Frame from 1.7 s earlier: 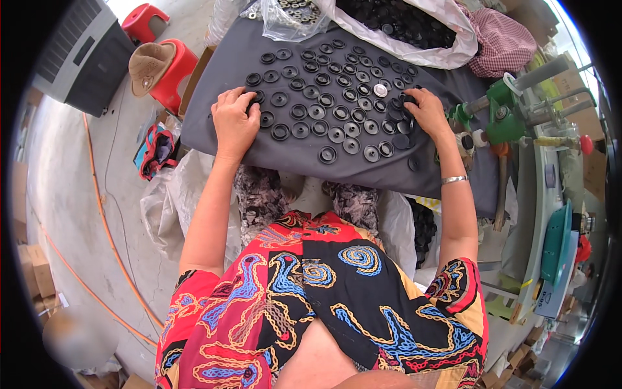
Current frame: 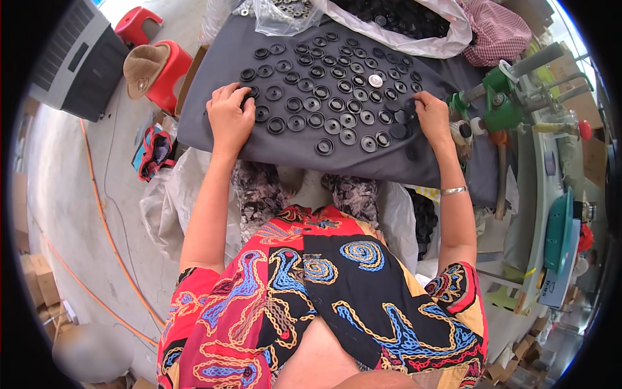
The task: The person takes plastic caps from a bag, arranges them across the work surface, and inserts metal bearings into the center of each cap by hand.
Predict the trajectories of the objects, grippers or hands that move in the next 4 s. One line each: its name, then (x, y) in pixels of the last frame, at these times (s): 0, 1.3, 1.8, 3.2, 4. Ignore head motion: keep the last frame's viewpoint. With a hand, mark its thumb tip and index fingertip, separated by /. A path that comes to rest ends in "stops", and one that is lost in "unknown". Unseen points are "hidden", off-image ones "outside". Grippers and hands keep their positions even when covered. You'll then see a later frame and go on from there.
right hand: (415, 100)/(414, 96) (422, 113)/(422, 108) (417, 100)/(419, 98) (401, 101)/(400, 92) (431, 116)/(430, 109)

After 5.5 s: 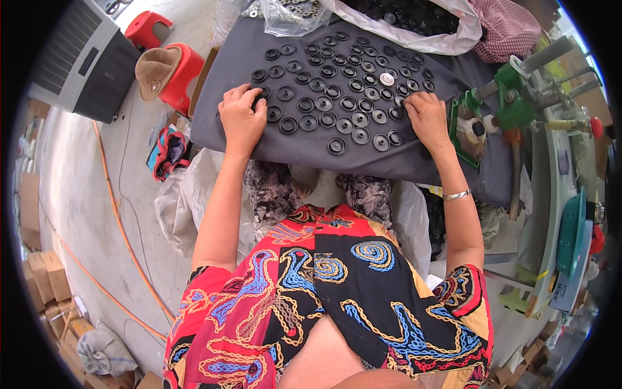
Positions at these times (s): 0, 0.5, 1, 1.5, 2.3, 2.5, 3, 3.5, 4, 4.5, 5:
black plastic cap: hidden hidden hidden hidden (328, 153) (289, 104) (257, 63) stops
black plastic cap: (425, 150) (425, 150) (425, 150) (425, 150) (425, 150) (425, 150) (425, 150) (424, 151) (416, 133) (413, 145) (412, 148)
left hand: (261, 101)/(258, 91) (264, 99)/(262, 89) (270, 103)/(269, 93) (272, 98)/(269, 87) (325, 146)/(333, 140) (283, 109)/(287, 98) (253, 59)/(255, 53) (249, 58)/(246, 48) (384, 169)/(396, 141) (392, 172)/(402, 137) (396, 167)/(404, 132)
right hand: (408, 107)/(408, 103) (412, 137)/(411, 121) (417, 138)/(415, 127) (421, 133)/(421, 128) (330, 162)/(331, 150) (348, 157)/(350, 145) (408, 159)/(409, 153) (425, 156)/(431, 143) (413, 140)/(418, 129) (407, 147)/(411, 136) (410, 144)/(412, 134)

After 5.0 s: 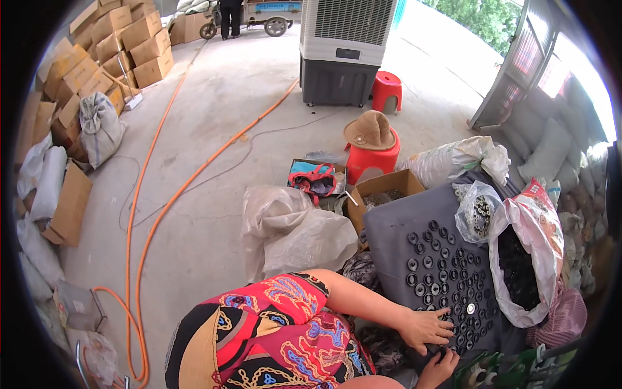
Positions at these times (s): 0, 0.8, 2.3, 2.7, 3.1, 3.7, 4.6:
left hand: (421, 356)/(446, 342) (401, 286)/(414, 262) (458, 200)/(452, 187) (457, 207)/(453, 196) (467, 193)/(460, 185) (472, 200)/(467, 194) unknown
right hand: (441, 351)/(448, 347) (395, 324)/(424, 306) (472, 209)/(486, 216) (479, 216)/(483, 219) (482, 215)/(486, 215) (470, 210)/(479, 203) (473, 213)/(481, 204)

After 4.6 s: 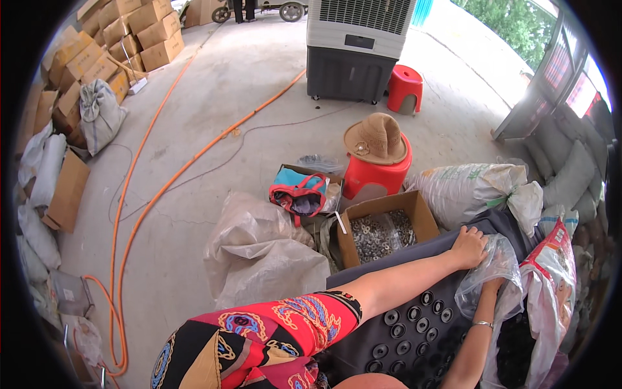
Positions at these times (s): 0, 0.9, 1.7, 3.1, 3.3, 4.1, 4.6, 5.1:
handful of metal bearings: hidden hidden hidden (404, 250) (406, 252) (408, 265) (413, 272) (418, 282)
metal bearing: hidden hidden hidden hidden hidden (466, 302) (448, 307) hidden
clear plastic bag of bearings: (491, 272) (490, 273) (493, 279) (501, 297) (496, 289) (489, 301) stops
right hand: (485, 259)/(498, 250) (482, 262)/(493, 252) (503, 271)/(504, 270) (494, 270)/(491, 271) (497, 271)/(495, 268) (463, 306)/(467, 299) (446, 311)/(451, 304) (446, 297)/(455, 290)

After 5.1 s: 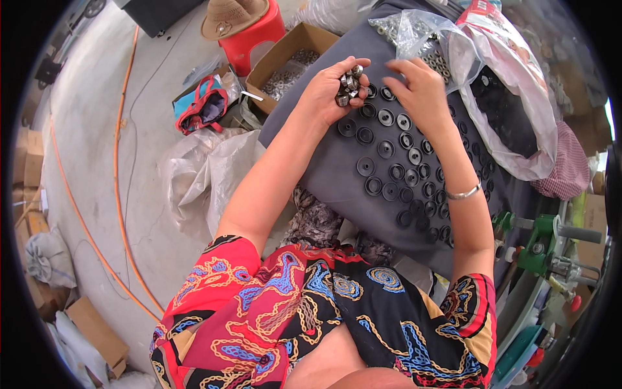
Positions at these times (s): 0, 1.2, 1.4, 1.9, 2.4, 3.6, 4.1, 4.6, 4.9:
metal bearing: hidden hidden hidden hidden (361, 74) (419, 135) (402, 119) stops
left hand: (348, 58)/(365, 66) (342, 54)/(354, 62) (346, 53)/(360, 63) (354, 59)/(363, 75) (352, 59)/(365, 74) (340, 58)/(359, 66) (337, 58)/(358, 66) (337, 57)/(360, 64) (335, 59)/(352, 67)
right hand: (388, 80)/(392, 69) (388, 120)/(389, 111) (387, 117)/(390, 110) (359, 74)/(362, 83) (366, 73)/(363, 70) (421, 141)/(419, 130) (409, 127)/(410, 116) (405, 123)/(406, 116) (387, 105)/(392, 94)

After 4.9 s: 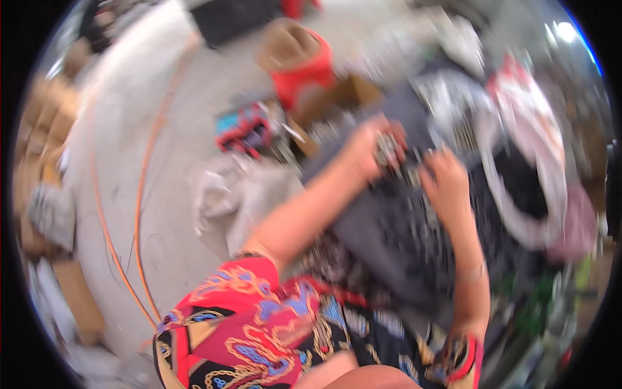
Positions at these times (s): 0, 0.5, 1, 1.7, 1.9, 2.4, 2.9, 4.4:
handful of metal bearings: (386, 150) (386, 149) (386, 148) (384, 149) (385, 145) (391, 147) (388, 150) (388, 246)
metal bearing: hidden hidden (443, 146) (426, 215) (420, 205) (408, 223) (415, 223) (415, 223)
left hand: (386, 121)/(399, 132) (393, 120)/(403, 133) (389, 118)/(403, 131) (383, 118)/(401, 131) (385, 113)/(402, 126) (392, 123)/(404, 136) (382, 121)/(396, 131) (400, 220)/(404, 233)
right hand: (422, 172)/(428, 163) (391, 150)/(393, 141) (442, 150)/(444, 138) (421, 221)/(423, 209) (415, 213)/(416, 204) (412, 219)/(414, 208) (556, 176)/(561, 163) (398, 247)/(398, 241)

